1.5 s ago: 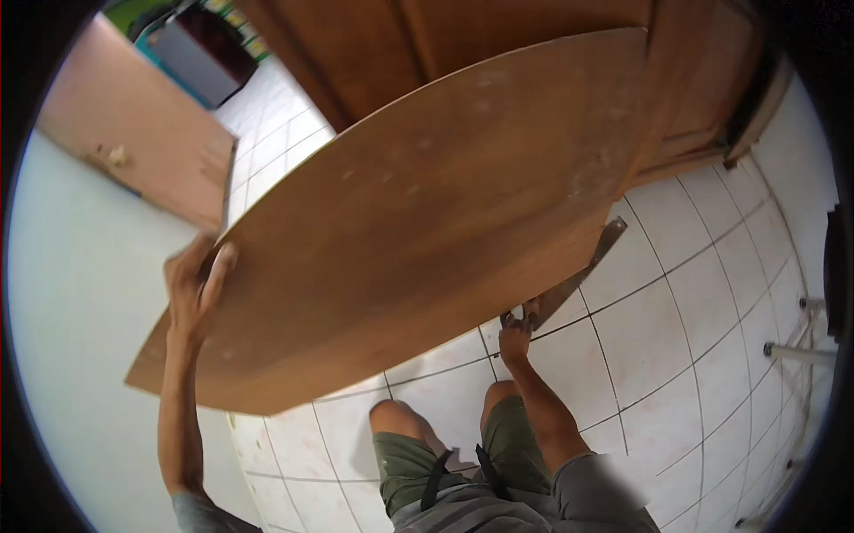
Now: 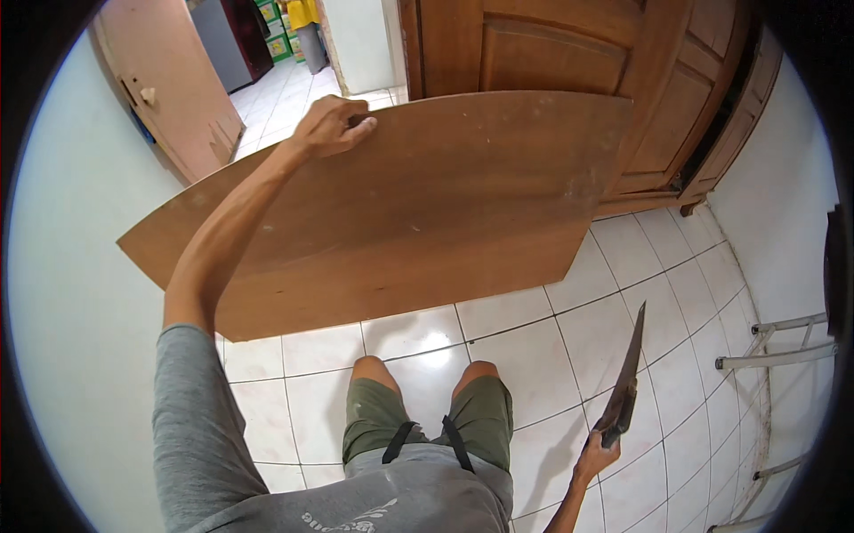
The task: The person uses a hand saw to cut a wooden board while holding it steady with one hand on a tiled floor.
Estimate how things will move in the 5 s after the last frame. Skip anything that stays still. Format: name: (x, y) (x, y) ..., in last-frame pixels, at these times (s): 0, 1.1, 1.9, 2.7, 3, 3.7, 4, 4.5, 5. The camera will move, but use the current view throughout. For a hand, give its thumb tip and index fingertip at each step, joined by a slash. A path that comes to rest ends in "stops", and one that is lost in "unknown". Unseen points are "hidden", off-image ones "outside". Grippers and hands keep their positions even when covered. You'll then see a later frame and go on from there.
large brown plywood board: (394, 213) (394, 220) (361, 224) (361, 219) (359, 219) (359, 219) (358, 216) (361, 213) (357, 221)
hand saw with dark handle: (626, 380) (485, 256) (413, 233) (410, 234) (410, 229) (408, 224) (406, 221) (406, 219) (423, 227)
right hand: (594, 432)/(601, 424) (501, 382)/(540, 370) (427, 345)/(441, 345) (422, 334)/(446, 327) (417, 335)/(431, 330) (415, 319)/(422, 318) (409, 310)/(417, 305) (415, 324)/(423, 321) (442, 340)/(446, 342)

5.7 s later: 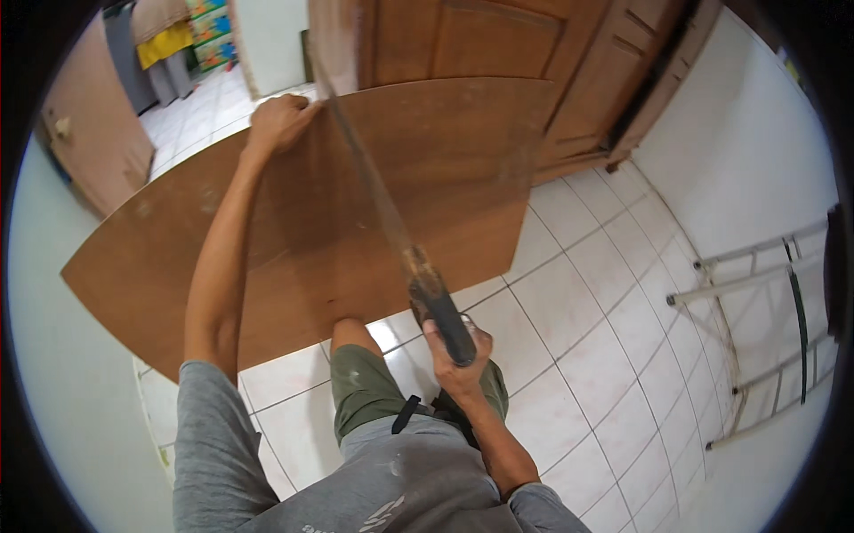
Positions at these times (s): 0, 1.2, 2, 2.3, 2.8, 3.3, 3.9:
large brown plywood board: (318, 216) (414, 186) (424, 177) (426, 178) (422, 177) (424, 175) (339, 222)
hand saw with dark handle: (392, 220) (393, 213) (399, 200) (400, 202) (395, 202) (394, 203) (428, 221)
left hand: (321, 103)/(299, 119) (321, 105)/(302, 117) (320, 106)/(303, 117) (322, 107)/(305, 116) (320, 106)/(304, 116) (320, 105)/(302, 116) (358, 104)/(331, 117)
right hand: (436, 324)/(447, 325) (439, 320)/(444, 315) (446, 314)/(446, 311) (447, 317)/(447, 315) (443, 318)/(445, 315) (438, 320)/(445, 312) (471, 338)/(477, 345)

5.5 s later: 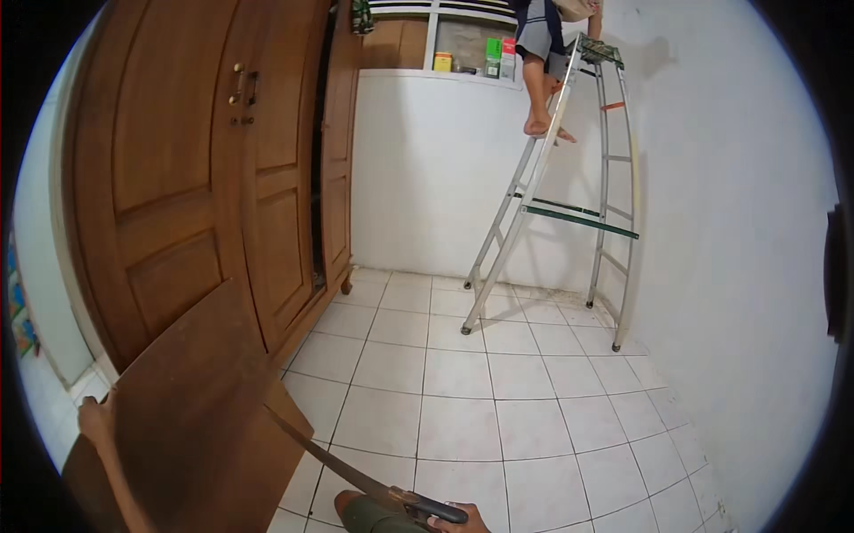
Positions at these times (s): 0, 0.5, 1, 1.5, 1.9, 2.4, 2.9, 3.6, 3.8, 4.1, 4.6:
large brown plywood board: (194, 420) (178, 474) (164, 484) (165, 475) (168, 473) (168, 480) (155, 509) (160, 504) (173, 509) (170, 517) (168, 527)
hand saw with dark handle: (363, 482) (364, 470) (362, 470) (363, 470) (353, 456) (248, 442) (189, 454) (166, 471) (169, 479) stops
left hand: (110, 388)/(96, 409) (116, 392)/(99, 407) (123, 380)/(106, 399) (126, 373)/(111, 383) (125, 376)/(115, 391) (133, 386)/(121, 399) (105, 425)/(97, 441) (103, 422)/(99, 438) (107, 429)/(105, 444) (113, 426)/(110, 441) (112, 423)/(111, 437)
right hand: (430, 521)/(430, 517) (433, 515)/(436, 516) (438, 513)/(445, 512) (438, 514)/(444, 513) (436, 511)/(442, 508) (355, 502)/(357, 489) (283, 508)/(287, 512) (242, 529)/(237, 524) (240, 529)/(246, 527) outside outside

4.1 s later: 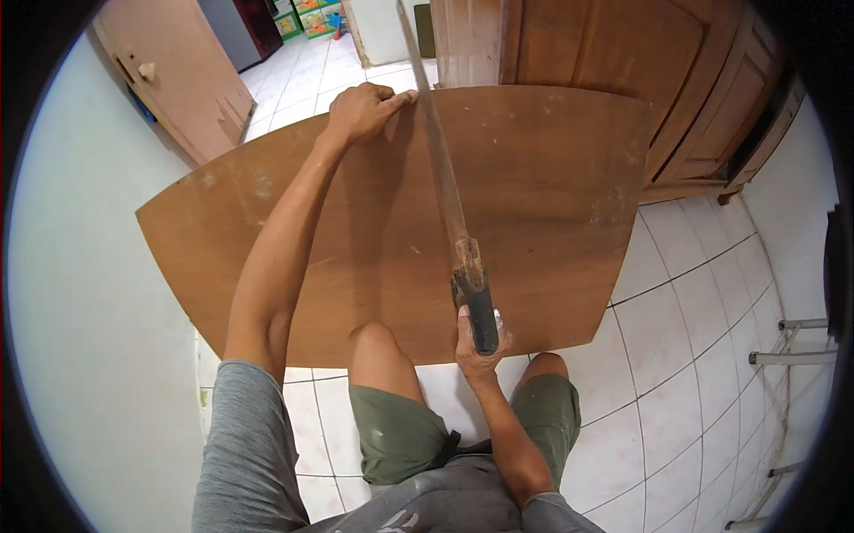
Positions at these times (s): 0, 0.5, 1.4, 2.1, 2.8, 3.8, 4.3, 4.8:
large brown plywood board: (394, 227) (377, 234) (386, 226) (391, 220) (383, 223) (375, 231) (381, 229) (386, 225)
hand saw with dark handle: (450, 200) (450, 200) (448, 194) (442, 182) (443, 186) (455, 218) (459, 253) (455, 252)
right hand: (459, 312)/(468, 315) (451, 317)/(460, 320) (449, 301)/(454, 295) (441, 293)/(448, 293) (435, 302)/(440, 302) (449, 346)/(453, 344) (456, 389)/(460, 398) (447, 391)/(452, 404)

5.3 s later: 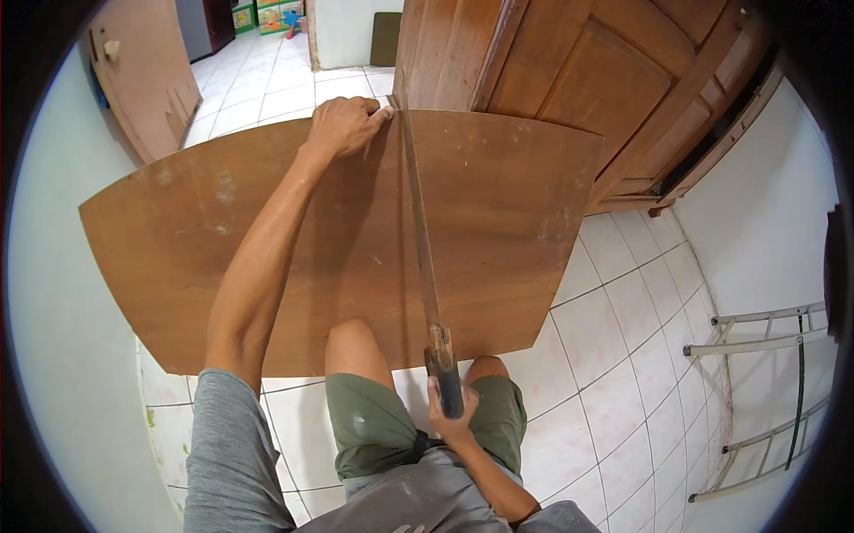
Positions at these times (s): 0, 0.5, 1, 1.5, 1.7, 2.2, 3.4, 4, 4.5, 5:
hand saw with dark handle: (424, 260) (411, 204) (404, 197) (411, 225) (413, 245) (412, 222) (415, 256) (420, 263) (425, 263) (431, 247)
left hand: (391, 108)/(375, 114) (382, 108)/(366, 117) (383, 108)/(367, 112) (384, 108)/(367, 117) (380, 107)/(363, 115) (381, 110)/(365, 120) (381, 108)/(365, 117) (377, 108)/(358, 118) (380, 107)/(368, 111) (393, 110)/(378, 116)
right hand: (431, 381)/(437, 388) (411, 328)/(416, 328) (410, 316)/(413, 315) (412, 348)/(413, 349) (425, 362)/(426, 363) (421, 336)/(421, 336) (423, 374)/(428, 380) (433, 387)/(443, 399) (439, 379)/(444, 389) (437, 371)/(443, 381)

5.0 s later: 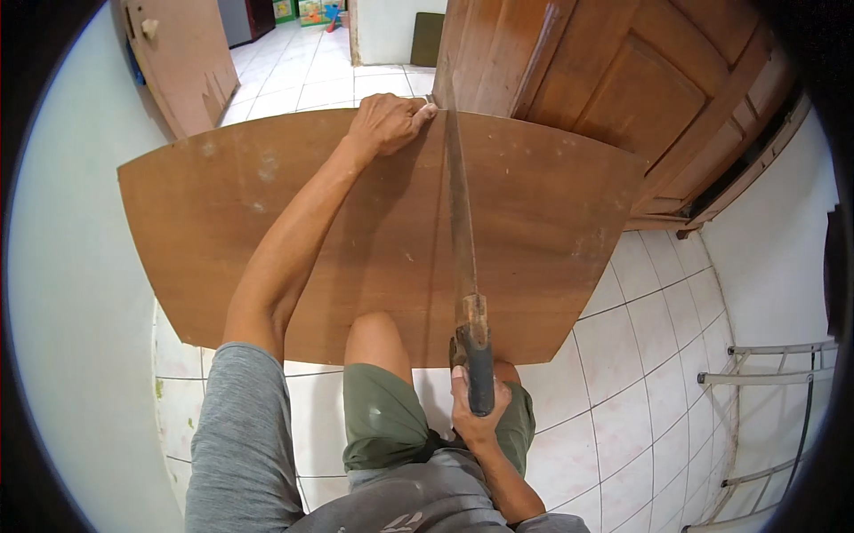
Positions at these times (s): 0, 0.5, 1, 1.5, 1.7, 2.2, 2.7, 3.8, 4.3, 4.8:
large brown plywood board: (376, 235) (371, 233) (360, 240) (358, 238) (361, 236) (363, 234) (374, 230) (364, 235) stops
hand saw with dark handle: (463, 247) (452, 240) (449, 241) (444, 242) (433, 231) (433, 261) (429, 267) (431, 217) (424, 243) (438, 231)
left hand: (435, 109)/(419, 114) (414, 107)/(398, 117) (405, 104)/(396, 107) (405, 103)/(390, 111) (405, 103)/(390, 110) (403, 104)/(387, 109) (411, 100)/(396, 104) (402, 107)/(389, 113) (397, 105)/(381, 113) (400, 105)/(380, 118)
right hand: (457, 371)/(461, 381) (455, 363)/(460, 380) (461, 370)/(467, 382) (443, 371)/(454, 384) (429, 347)/(437, 356) (434, 376)/(439, 382) (431, 387)/(436, 393) (428, 335)/(431, 345) (421, 359)/(427, 368) (449, 346)/(453, 361)

